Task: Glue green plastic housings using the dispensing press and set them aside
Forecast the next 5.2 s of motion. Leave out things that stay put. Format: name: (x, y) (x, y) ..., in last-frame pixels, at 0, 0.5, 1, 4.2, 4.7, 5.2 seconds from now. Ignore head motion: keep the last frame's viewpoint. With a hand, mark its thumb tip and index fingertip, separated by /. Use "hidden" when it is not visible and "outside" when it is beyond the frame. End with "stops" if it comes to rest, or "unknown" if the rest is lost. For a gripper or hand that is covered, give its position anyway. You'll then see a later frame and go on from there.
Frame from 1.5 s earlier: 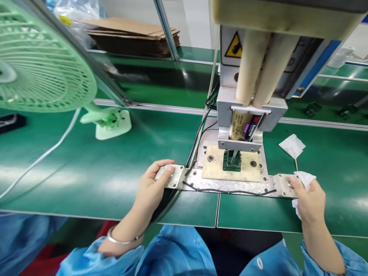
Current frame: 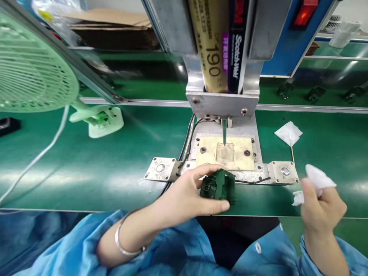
green plastic housing: (219, 188) (221, 238) (220, 238) (185, 89) stops
green plastic housing: hidden hidden hidden (121, 77) (171, 114) (156, 133)
white wiping cloth: (316, 181) (239, 255) hidden hidden hidden (305, 190)
left hand: (229, 201)/(228, 174) (218, 252)/(238, 223) outside/(211, 217) (123, 83)/(125, 80) (171, 113)/(167, 116) (156, 136)/(150, 126)
right hand: (299, 179)/(302, 173) (243, 247)/(250, 273) unknown

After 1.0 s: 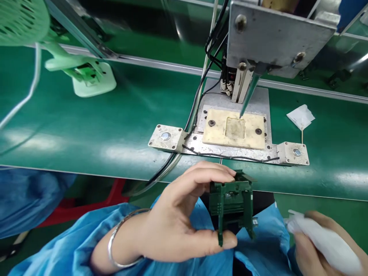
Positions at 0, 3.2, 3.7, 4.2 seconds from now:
green plastic housing: (232, 207) (189, 52) stops
green plastic housing: hidden (105, 22) (172, 81) (156, 100)
left hand: (232, 242)/(237, 184) (109, 30)/(111, 27) (173, 79)/(168, 82) (159, 99)/(149, 87)

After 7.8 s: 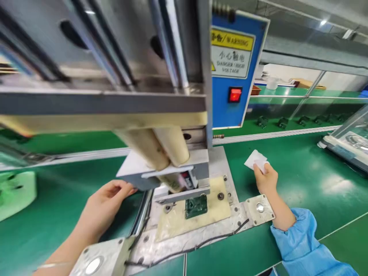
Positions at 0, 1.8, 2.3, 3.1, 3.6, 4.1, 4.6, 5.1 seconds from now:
green plastic housing: (196, 205) hidden hidden (194, 203) (184, 273) outside outside outside
white wiping cloth: (260, 163) (253, 161) (254, 160) (259, 166) (259, 167) (284, 271) outside outside
right hand: (253, 166)/(260, 176) (248, 163)/(256, 171) (249, 162)/(256, 171) (254, 168)/(266, 177) (253, 167)/(264, 177) (275, 275)/(269, 267) outside outside

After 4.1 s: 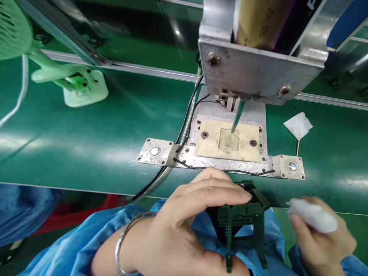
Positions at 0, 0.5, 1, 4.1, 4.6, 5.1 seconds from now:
green plastic housing: (241, 222) (249, 250) (239, 241) (176, 55) stops
green plastic housing: hidden hidden hidden (104, 32) (152, 95) (137, 114)
white wiping cloth: (313, 215) (272, 260) (251, 253) hidden hidden hidden
left hand: (245, 275)/(254, 202) outside/(275, 255) outside/(254, 241) (116, 40)/(115, 40) (169, 101)/(163, 101) (144, 108)/(131, 99)
right hand: (297, 213)/(298, 206) (257, 261)/(262, 268) (251, 250)/(239, 259) unknown

